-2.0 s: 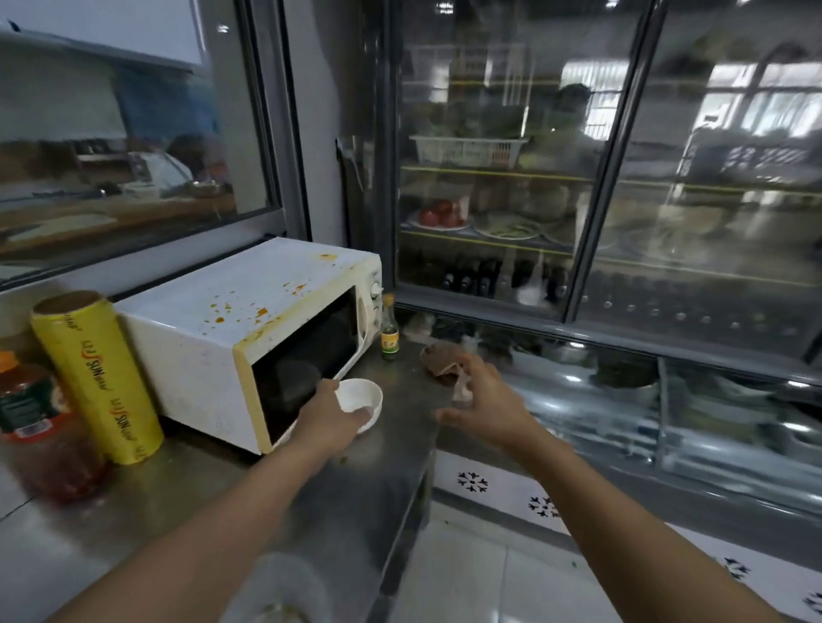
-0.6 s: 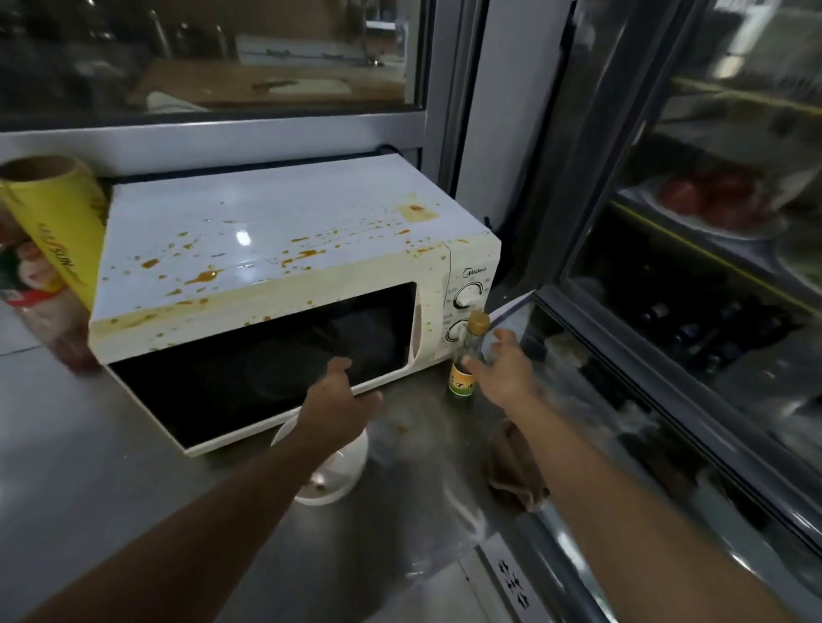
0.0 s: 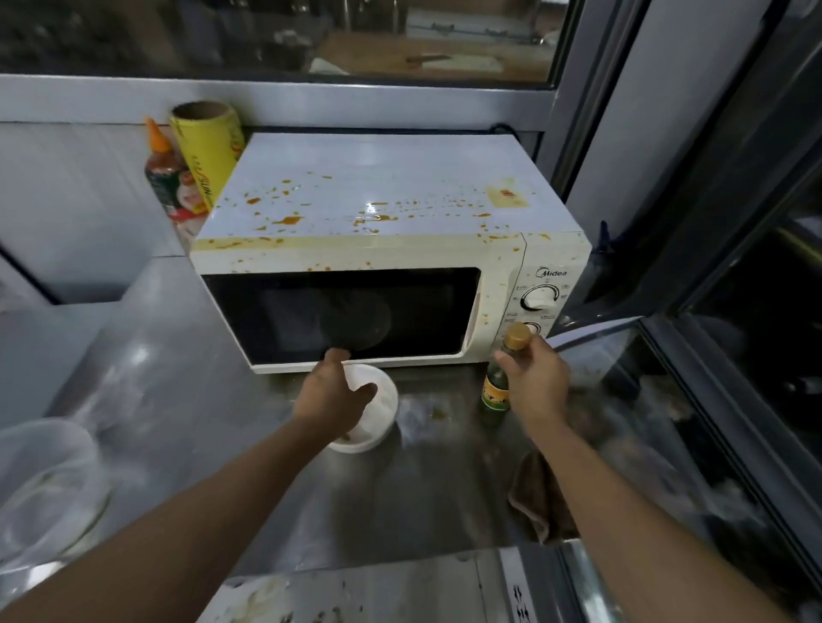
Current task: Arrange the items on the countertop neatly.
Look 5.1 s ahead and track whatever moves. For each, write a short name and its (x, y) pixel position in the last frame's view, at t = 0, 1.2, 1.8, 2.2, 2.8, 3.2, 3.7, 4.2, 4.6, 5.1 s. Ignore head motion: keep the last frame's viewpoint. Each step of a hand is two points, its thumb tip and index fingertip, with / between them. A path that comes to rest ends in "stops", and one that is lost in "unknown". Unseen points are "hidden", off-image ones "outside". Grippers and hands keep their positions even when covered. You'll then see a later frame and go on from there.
white bowl: (365, 411) (216, 433) outside (18, 495) outside (43, 493) (15, 472) outside outside (8, 285)
clear plastic container: (39, 495) (39, 495) (39, 495) (39, 495) (39, 495) (56, 494) (32, 470) outside outside (21, 287)
small glass bottle with gold cap: (502, 371) (324, 381) (130, 408) (102, 437) (108, 430) (107, 410) (98, 385) (21, 329) outside (95, 231)
left hand: (367, 386)/(340, 356) (146, 464)/(154, 446) outside outside outside outside outside outside outside outside
right hand: (491, 351)/(506, 346) (299, 359)/(315, 356) (74, 389)/(108, 380) (47, 414)/(75, 405) (63, 407)/(83, 404) (69, 388)/(81, 384) (55, 363)/(80, 358) outside/(3, 293) outside (74, 205)/(90, 203)

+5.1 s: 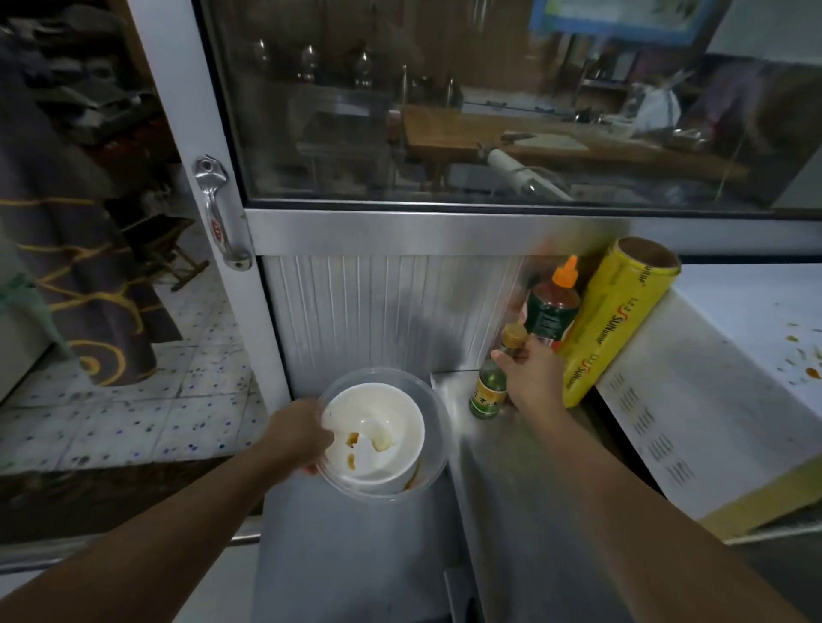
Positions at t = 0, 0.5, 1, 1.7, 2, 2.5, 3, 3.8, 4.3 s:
white bowl: (372, 434) (379, 417) (384, 419) (475, 425) (482, 423) (485, 415) (478, 415) stops
clear plastic container: (383, 435) (388, 416) (393, 421) (483, 429) (491, 424) (489, 420) (494, 425) stops
small glass bottle with gold cap: (496, 374) (482, 348) (489, 340) stops
left hand: (326, 431)/(327, 416) (340, 403)/(340, 392) (344, 404)/(346, 393) (446, 411)/(440, 398) (458, 414)/(444, 399) (460, 415)/(446, 386) (587, 516)/(578, 464) unknown
right hand: (497, 350)/(503, 346) (482, 328)/(491, 331) (480, 341)/(508, 314) (536, 403)/(560, 382) (547, 422)/(579, 404) (546, 448)/(597, 413) outside/(809, 541) unknown

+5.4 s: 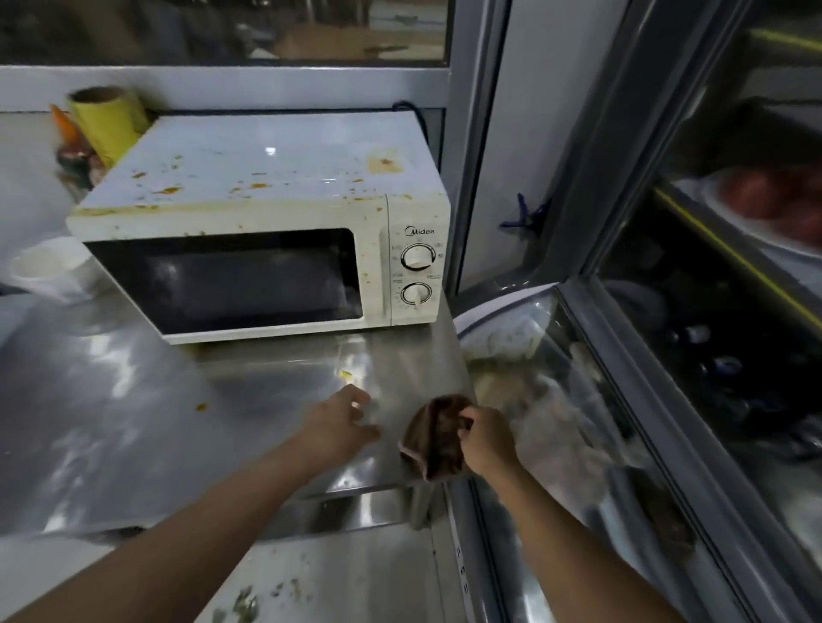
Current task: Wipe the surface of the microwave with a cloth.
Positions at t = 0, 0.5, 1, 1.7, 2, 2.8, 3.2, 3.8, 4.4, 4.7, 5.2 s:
brown cloth: (434, 437) (372, 349) (250, 309) (157, 305) (144, 330) (103, 276) (13, 224) (270, 235) (368, 194) (286, 188) (326, 145)
left hand: (378, 431)/(370, 403) (320, 355)/(326, 374) (174, 277)/(174, 270) (39, 319)/(24, 316) outside outside outside (184, 183)/(191, 174) (280, 214)/(265, 161) (267, 212)/(250, 152) (258, 182)/(239, 148)
right hand: (459, 424)/(458, 406) (383, 311)/(376, 304) (300, 294)/(300, 261) (227, 172)/(241, 191) (127, 263)/(191, 177) (181, 182)/(176, 205) (43, 166)/outside (283, 223)/(261, 194) (356, 207)/(359, 165) (278, 204)/(270, 170) (314, 151)/(315, 136)

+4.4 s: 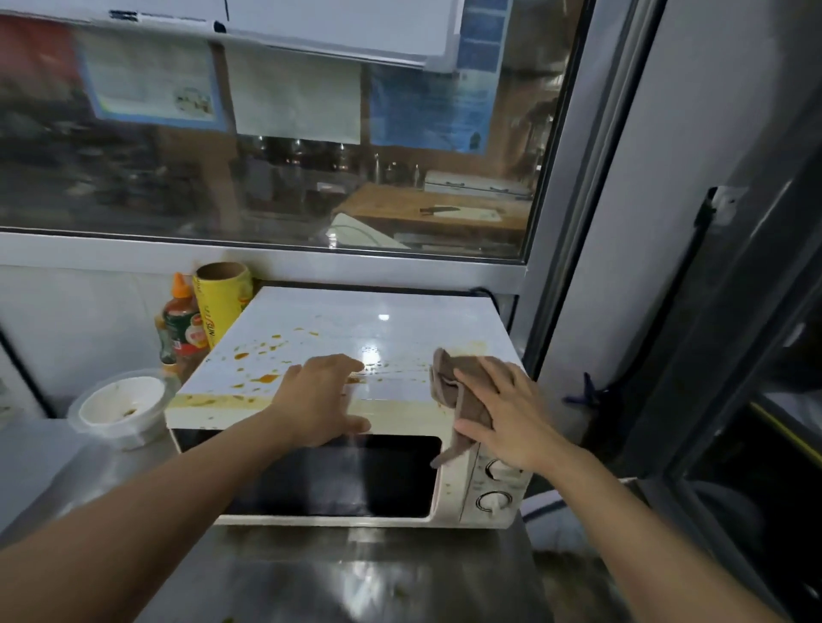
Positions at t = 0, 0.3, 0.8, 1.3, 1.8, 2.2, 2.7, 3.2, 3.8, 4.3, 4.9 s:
brown cloth: (460, 398) (379, 384) (413, 332) (398, 307) (340, 299) (297, 299) (273, 314) (246, 385) (273, 389) (331, 387) (523, 396)
left hand: (373, 420)/(363, 358) (357, 411)/(349, 347) (350, 374)/(335, 334) (317, 354)/(310, 315) (257, 349)/(243, 312) (231, 349)/(221, 310) (196, 390)/(195, 346) (163, 400)/(166, 367) (191, 413)/(191, 360) (246, 416)/(254, 373) (386, 422)/(397, 384)
right hand: (455, 423)/(452, 367) (373, 409)/(367, 368) (404, 342)/(404, 324) (383, 319)/(384, 304) (333, 307)/(337, 294) (300, 304)/(298, 290) (269, 326)/(268, 308) (251, 419)/(248, 381) (276, 418)/(283, 381) (314, 405)/(332, 381) (521, 418)/(526, 381)

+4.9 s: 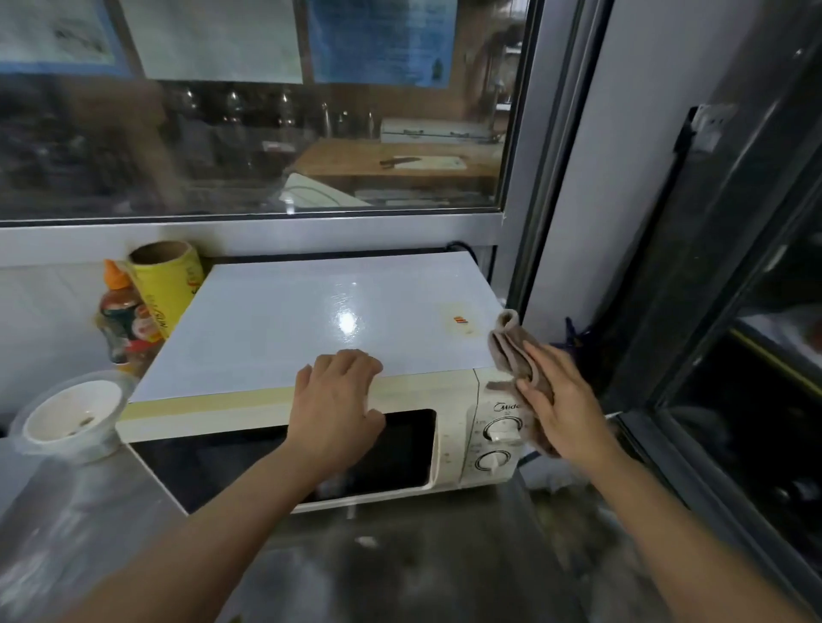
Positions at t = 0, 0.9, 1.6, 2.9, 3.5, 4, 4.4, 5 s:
brown cloth: (516, 355) (475, 333) (322, 376) (416, 368) (466, 303) (457, 271) (433, 265) (407, 267)
left hand: (374, 402)/(381, 359) (388, 369)/(382, 350) (290, 338)/(329, 337) (373, 358)/(348, 351) (427, 296)/(417, 276) (334, 274)/(334, 269) (325, 277)/(328, 264) (244, 298)/(253, 286)
right hand: (516, 378)/(517, 338) (472, 354)/(458, 338) (298, 428)/(294, 307) (458, 313)/(465, 303) (465, 272)/(470, 249) (454, 262)/(444, 248) (421, 261)/(414, 247) (394, 258)/(386, 249)

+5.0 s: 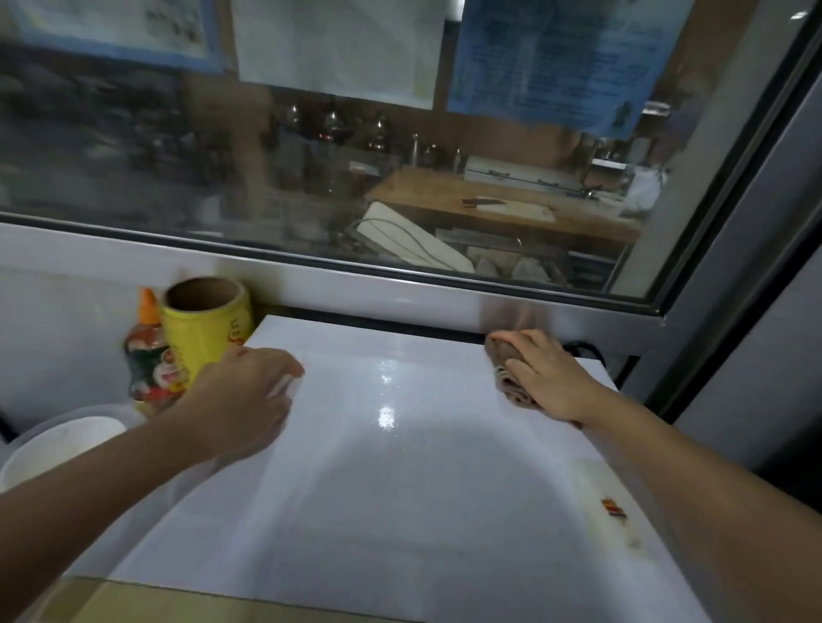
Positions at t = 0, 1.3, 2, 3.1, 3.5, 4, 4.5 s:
brown cloth: (514, 370) (258, 378) (338, 387) (580, 427) (614, 431) outside (494, 611)
left hand: (290, 384)/(307, 365) (169, 465)/(151, 426) (236, 454)/(256, 425) (450, 484)/(462, 466) (486, 528)/(496, 499) (443, 563)/(459, 539) (363, 563)/(389, 520)
right hand: (499, 356)/(487, 335) (248, 371)/(227, 358) (345, 392)/(320, 372) (595, 425)/(558, 404) (624, 426)/(589, 402) outside/(691, 577) outside/(479, 547)

